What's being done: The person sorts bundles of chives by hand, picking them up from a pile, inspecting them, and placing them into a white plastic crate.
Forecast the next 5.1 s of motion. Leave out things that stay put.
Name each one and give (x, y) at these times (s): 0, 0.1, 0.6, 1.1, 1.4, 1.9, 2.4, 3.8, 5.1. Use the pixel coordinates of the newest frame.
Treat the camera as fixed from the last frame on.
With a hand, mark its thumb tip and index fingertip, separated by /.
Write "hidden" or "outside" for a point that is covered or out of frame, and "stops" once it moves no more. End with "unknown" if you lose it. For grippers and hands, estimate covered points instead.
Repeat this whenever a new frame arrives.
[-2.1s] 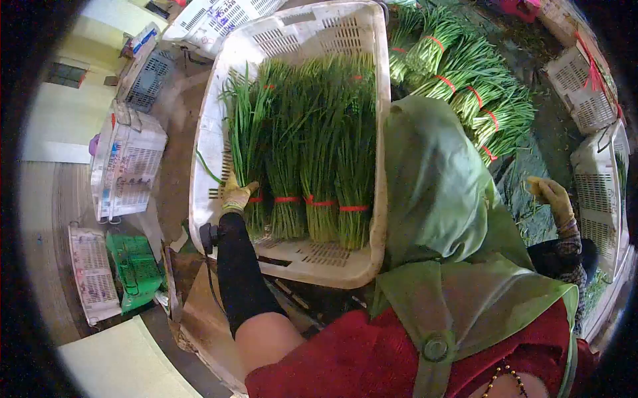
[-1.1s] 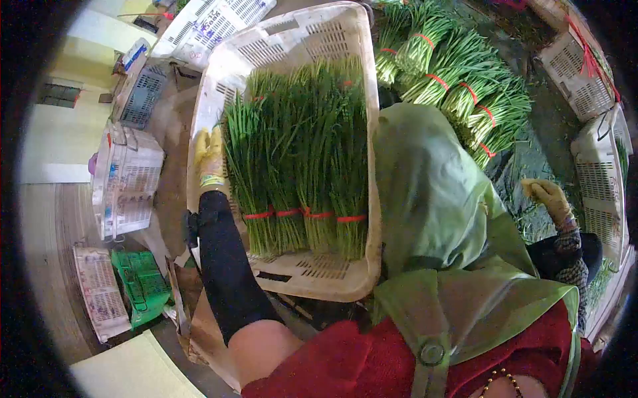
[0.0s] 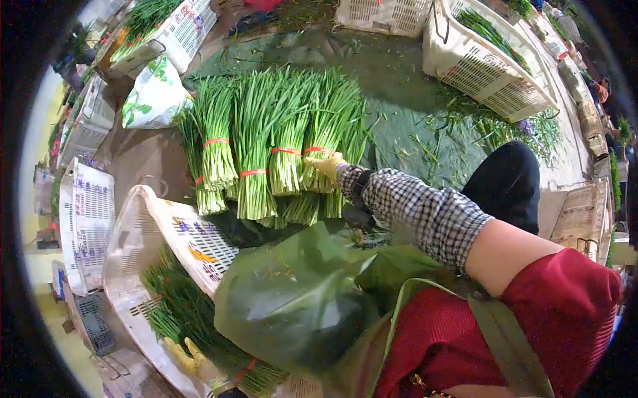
chive bundle with red band: (327, 129) (326, 128) (360, 117) (408, 135) (404, 139) (408, 135) (453, 149) (342, 129) (448, 120)
left hand: (185, 341)/(166, 339) (179, 336)/(160, 329) (194, 218)/(172, 177) (341, 146)/(374, 128) (319, 160)/(352, 135) (321, 155)/(351, 129) (313, 156)/(344, 120) (313, 144)/(339, 124) (343, 153)/(362, 130)
right hand: (310, 165)/(325, 161) (304, 160)/(322, 160) (343, 136)/(341, 145) (422, 197)/(394, 170) (443, 232)/(427, 213) (442, 226)/(441, 215) (497, 242)/(492, 228) (450, 256)/(447, 243) (447, 264)/(445, 241)

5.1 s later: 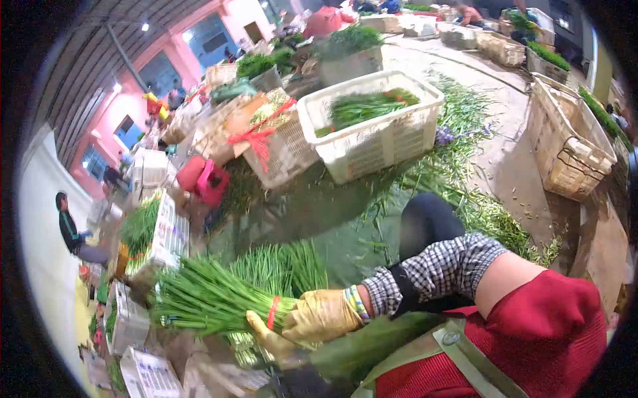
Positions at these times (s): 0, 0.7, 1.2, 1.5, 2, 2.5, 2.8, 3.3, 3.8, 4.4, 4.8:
chive bundle with red band: (237, 301) (239, 296) (257, 311) (244, 309) (247, 307) (243, 313) (243, 314) (243, 314) (247, 315) (243, 309) (241, 308)
left hand: (245, 316)/(260, 297) (246, 318)/(251, 300) (239, 324)/(254, 297) (248, 311)/(262, 297) (245, 312)/(255, 299) (246, 314)/(253, 303) (250, 313)/(251, 306) (253, 311)/(251, 307) (258, 311)/(257, 304) (260, 308)/(258, 304) (254, 310)/(254, 301)
right hand: (311, 342)/(298, 333) (281, 318)/(267, 289) (295, 312)/(287, 304) (333, 318)/(332, 311) (378, 334)/(373, 327) (321, 343)/(314, 345) (328, 337)/(319, 340) (315, 329)/(320, 328) (296, 319)/(297, 320) (321, 338)/(309, 337) (306, 340)/(305, 333)

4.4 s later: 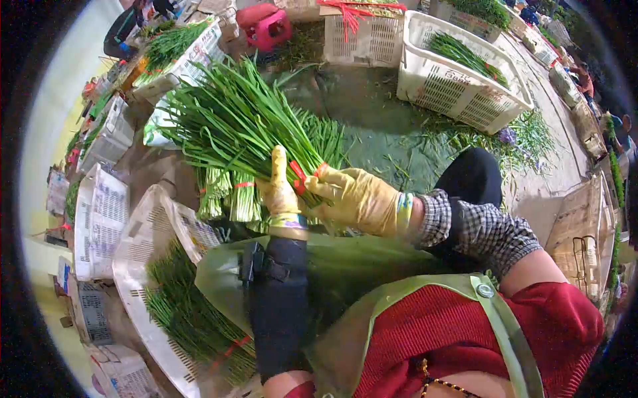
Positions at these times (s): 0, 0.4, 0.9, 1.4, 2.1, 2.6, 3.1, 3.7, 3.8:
chive bundle with red band: (261, 141) (266, 135) (279, 135) (267, 142) (269, 113) (298, 97) (296, 101) (308, 123) (306, 120)
left hand: (279, 151)/(273, 149) (276, 148)/(278, 139) (286, 151)/(285, 144) (270, 151)/(275, 143) (288, 152)/(275, 143) (302, 158)/(285, 151) (317, 154)/(295, 139) (299, 153)/(296, 146) (299, 154)/(298, 147)
right hand: (333, 220)/(322, 211) (325, 211)/(327, 202) (330, 217)/(337, 206) (513, 147)/(502, 154) (381, 106)/(371, 77) (368, 19)/(370, 11) (308, 136)/(333, 79) (336, 117)/(330, 114) (345, 103)/(338, 108)

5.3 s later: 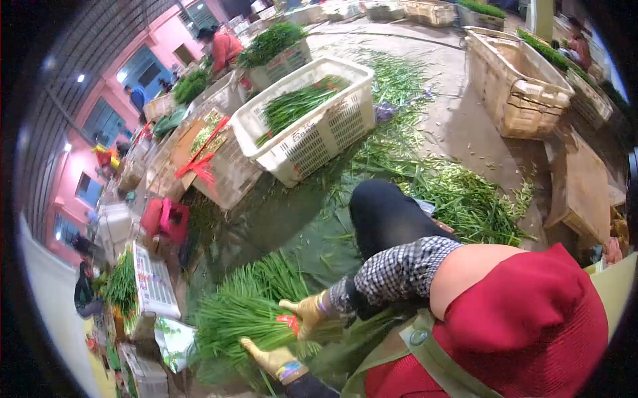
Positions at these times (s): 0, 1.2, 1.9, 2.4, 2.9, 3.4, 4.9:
chive bundle with red band: (254, 320) (239, 313) (238, 313) (238, 312) (243, 310) (240, 311) (239, 304)
left hand: (241, 339)/(253, 323) (258, 326)/(261, 316) (254, 331)/(256, 316) (259, 329)/(258, 318) stops
right hand: (302, 340)/(282, 303) (266, 315)/(261, 306) (244, 286)/(231, 264) (242, 307)/(237, 306) (251, 316)/(255, 311) (243, 314)/(243, 320) (264, 306)/(257, 295)

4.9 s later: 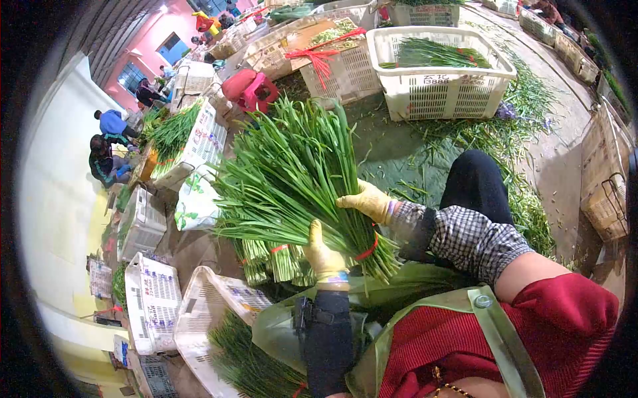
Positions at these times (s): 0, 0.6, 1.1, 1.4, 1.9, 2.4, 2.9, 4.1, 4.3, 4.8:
chive bundle with red band: (309, 189) (310, 188) (298, 196) (299, 223) (318, 199) (288, 223) (252, 241) (257, 264) (261, 261) (273, 257)
left hand: (315, 221)/(311, 214) (312, 222)/(311, 213) (303, 223)/(305, 216) (294, 222)/(291, 216) (309, 235)/(273, 210) (297, 237)/(267, 211) (236, 257)/(230, 233) (261, 270)/(227, 265) (276, 268)/(239, 261) (287, 269)/(250, 254)
right hand: (336, 204)/(332, 191) (340, 204)/(334, 195) (356, 193)/(361, 168) (345, 233)/(341, 232) (346, 199)/(338, 216) (307, 189)/(312, 257) (309, 273)/(278, 210) (228, 230)/(216, 206) (218, 216)/(218, 205) (224, 153)/(209, 151)

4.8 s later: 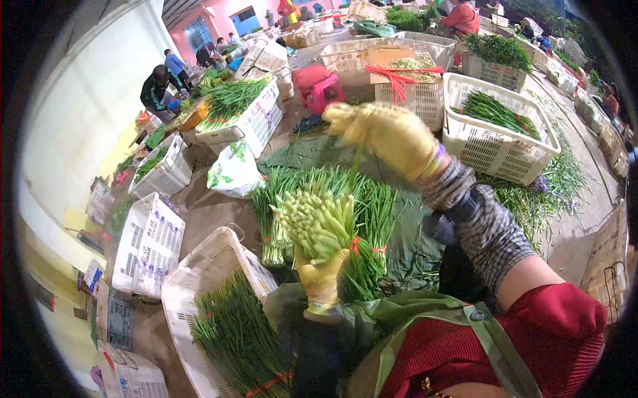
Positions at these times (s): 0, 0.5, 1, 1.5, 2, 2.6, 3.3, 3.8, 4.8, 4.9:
chive bundle with red band: (215, 360) (215, 360) (215, 360) (215, 360) (215, 360) (215, 360) (228, 361) (240, 365) (239, 357) (239, 357)
chive bundle with red band: (334, 237) (321, 239) (317, 238) (317, 238) (319, 242) (267, 247) (215, 278) (183, 364) (217, 364) (218, 361)
single chive leaf: (357, 161) (446, 168) hidden hidden hidden hidden hidden hidden hidden hidden
left hand: (345, 251)/(310, 227) (324, 244)/(289, 230) (323, 243)/(294, 231) (325, 243)/(292, 227) (322, 243)/(300, 228) (227, 304)/(201, 293) (250, 369)/(238, 380) (252, 364)/(239, 377) (229, 339)/(203, 342) (233, 338)/(210, 340)
right hand: (359, 124)/(337, 117) (444, 104)/(446, 85) (309, 232)/(320, 211) (320, 232)/(307, 223) (329, 195)/(324, 166) (302, 261)/(268, 211) (241, 260)/(189, 254) (188, 355)/(163, 369) (243, 264)/(237, 259) (255, 255)/(251, 250)

